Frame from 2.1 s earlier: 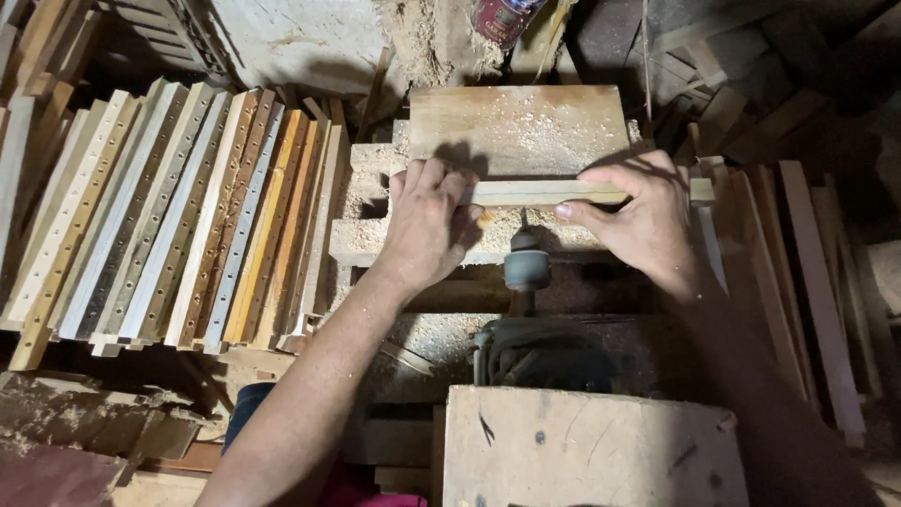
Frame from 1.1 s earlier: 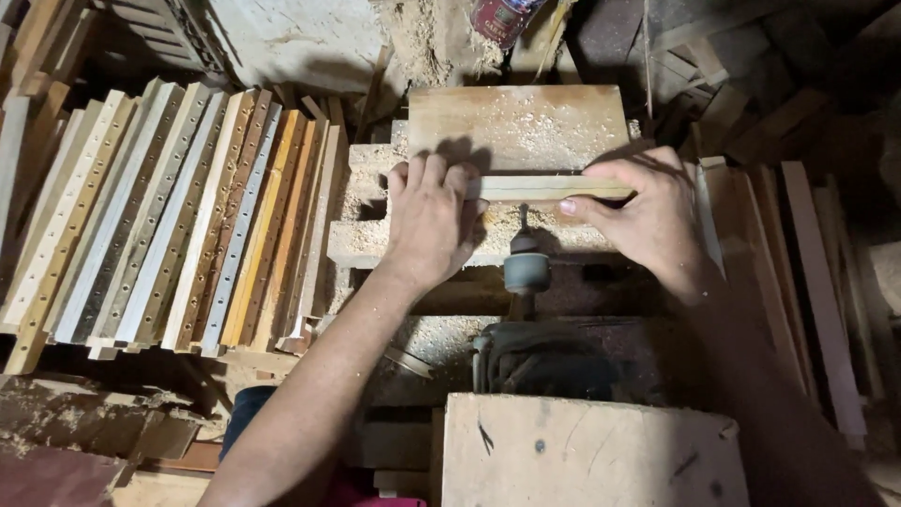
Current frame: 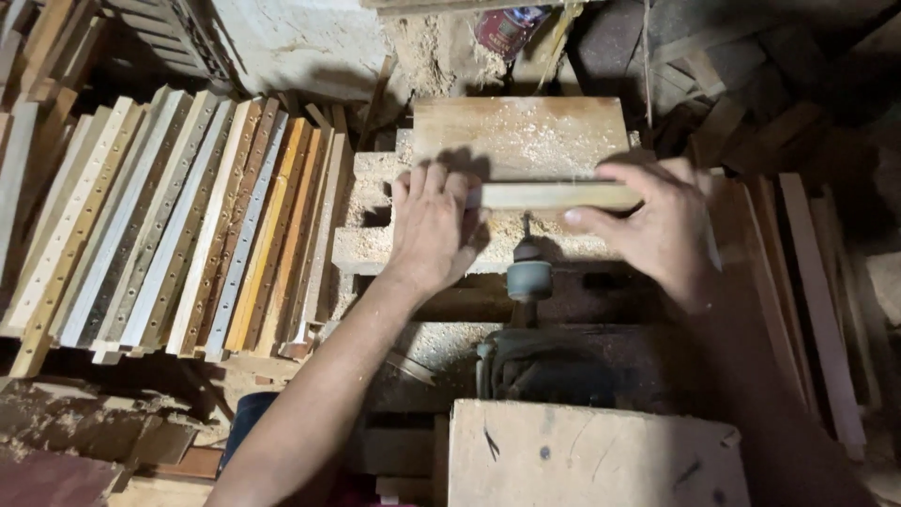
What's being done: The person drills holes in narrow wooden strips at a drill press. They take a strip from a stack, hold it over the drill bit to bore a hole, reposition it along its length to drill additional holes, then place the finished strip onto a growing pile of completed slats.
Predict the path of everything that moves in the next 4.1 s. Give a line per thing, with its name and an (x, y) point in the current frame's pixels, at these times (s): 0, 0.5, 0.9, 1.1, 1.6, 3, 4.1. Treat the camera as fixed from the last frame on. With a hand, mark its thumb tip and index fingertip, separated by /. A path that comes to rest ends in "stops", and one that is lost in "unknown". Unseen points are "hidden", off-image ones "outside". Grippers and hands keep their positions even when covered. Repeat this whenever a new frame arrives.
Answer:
pale greenish wooden strip: (541, 196) (530, 197) (528, 201) (528, 203) (525, 203) (501, 206) (479, 201)
right hand: (570, 220)/(597, 180) (570, 217)/(592, 186) (568, 221)/(590, 192) (568, 220)/(591, 193) (570, 221)/(593, 189) (557, 224)/(577, 193) (555, 220)/(574, 189)

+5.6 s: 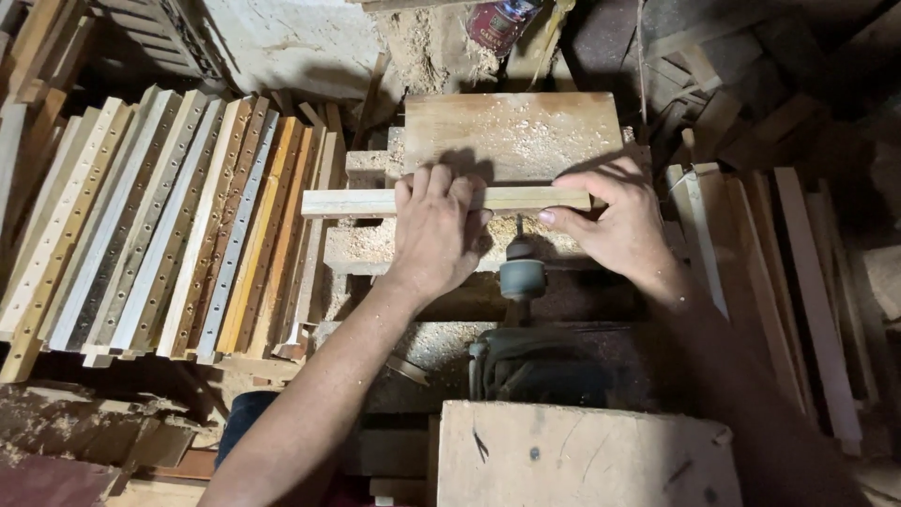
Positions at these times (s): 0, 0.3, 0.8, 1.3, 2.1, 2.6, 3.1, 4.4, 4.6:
pale greenish wooden strip: (446, 201) (445, 203) (428, 194) (423, 198) (421, 204) (404, 194) (402, 197) (398, 198) (348, 219)
left hand: (486, 224)/(472, 199) (486, 228)/(473, 201) (470, 225)/(461, 195) (487, 223)/(473, 199) (489, 227)/(476, 203) (486, 223)/(478, 194) (486, 220)/(476, 194) (431, 245)/(413, 190) (411, 256)/(374, 207)
right hand: (543, 215)/(556, 187) (545, 221)/(557, 192) (548, 210)/(558, 178) (546, 216)/(555, 189) (545, 223)/(555, 193) (539, 214)/(543, 182) (538, 214)/(539, 187) (545, 202)/(548, 167) (549, 203)/(556, 175)

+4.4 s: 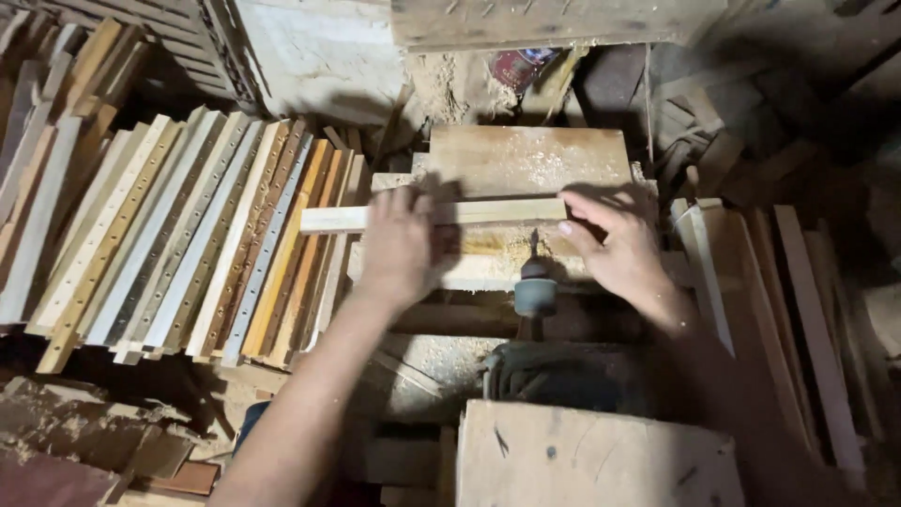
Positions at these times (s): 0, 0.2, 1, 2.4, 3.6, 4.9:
pale greenish wooden strip: (434, 214) (403, 226) (135, 220) (216, 235) stops
pale cream wooden strip: hidden hidden hidden (834, 319) (644, 250) (642, 229)
left hand: (451, 262)/(437, 209) (432, 270)/(401, 223) (209, 278)/(187, 270) (681, 323)/(653, 296) (542, 231)/(542, 191) (514, 244)/(514, 226)
right hand: (560, 225)/(564, 193) (565, 226)/(572, 200) (217, 163)/(246, 180) (806, 351)/(810, 341) (696, 282)/(700, 254) (581, 240)/(598, 216)

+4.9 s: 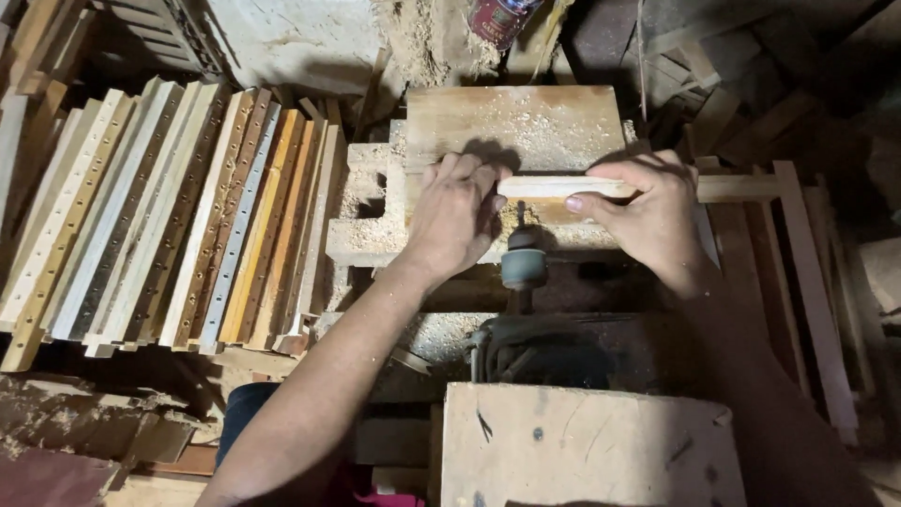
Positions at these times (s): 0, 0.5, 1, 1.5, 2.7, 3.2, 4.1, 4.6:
pale cream wooden strip: (638, 187) (638, 192) (628, 186) (621, 189) (591, 185) (591, 189) (572, 187) (570, 188)
left hand: (502, 210)/(501, 191) (503, 211)/(501, 194) (502, 203)/(502, 180) (497, 209)/(485, 195) (471, 219)/(463, 188) (476, 214)/(467, 195) (485, 209)/(469, 185) (488, 214)/(469, 193)
right hand: (572, 203)/(591, 175) (573, 207)/(592, 179) (563, 202)/(581, 175) (548, 205)/(569, 177) (569, 203)/(586, 175) (564, 206)/(583, 179) (541, 206)/(564, 175) (540, 208)/(564, 179)

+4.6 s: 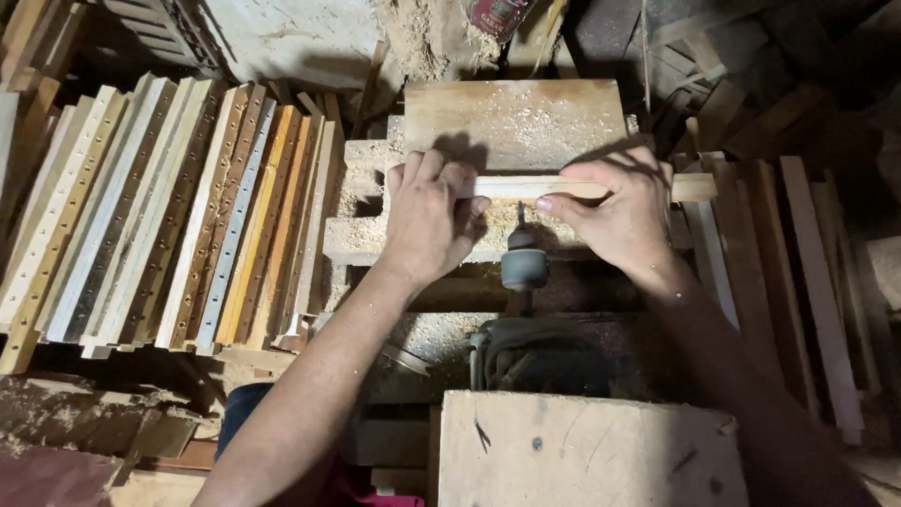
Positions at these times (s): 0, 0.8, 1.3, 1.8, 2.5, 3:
pale cream wooden strip: (570, 187) (568, 194) (547, 186) (545, 190) (540, 185) (520, 186)
left hand: (486, 213)/(467, 192) (477, 215)/(461, 191) (478, 211)/(465, 184) (477, 217)/(464, 189) (465, 211)/(455, 180) (478, 219)/(463, 184)
right hand: (540, 208)/(564, 177) (545, 209)/(568, 174) (569, 202)/(586, 174) (570, 207)/(587, 181) (573, 202)/(594, 168) (561, 204)/(581, 176)

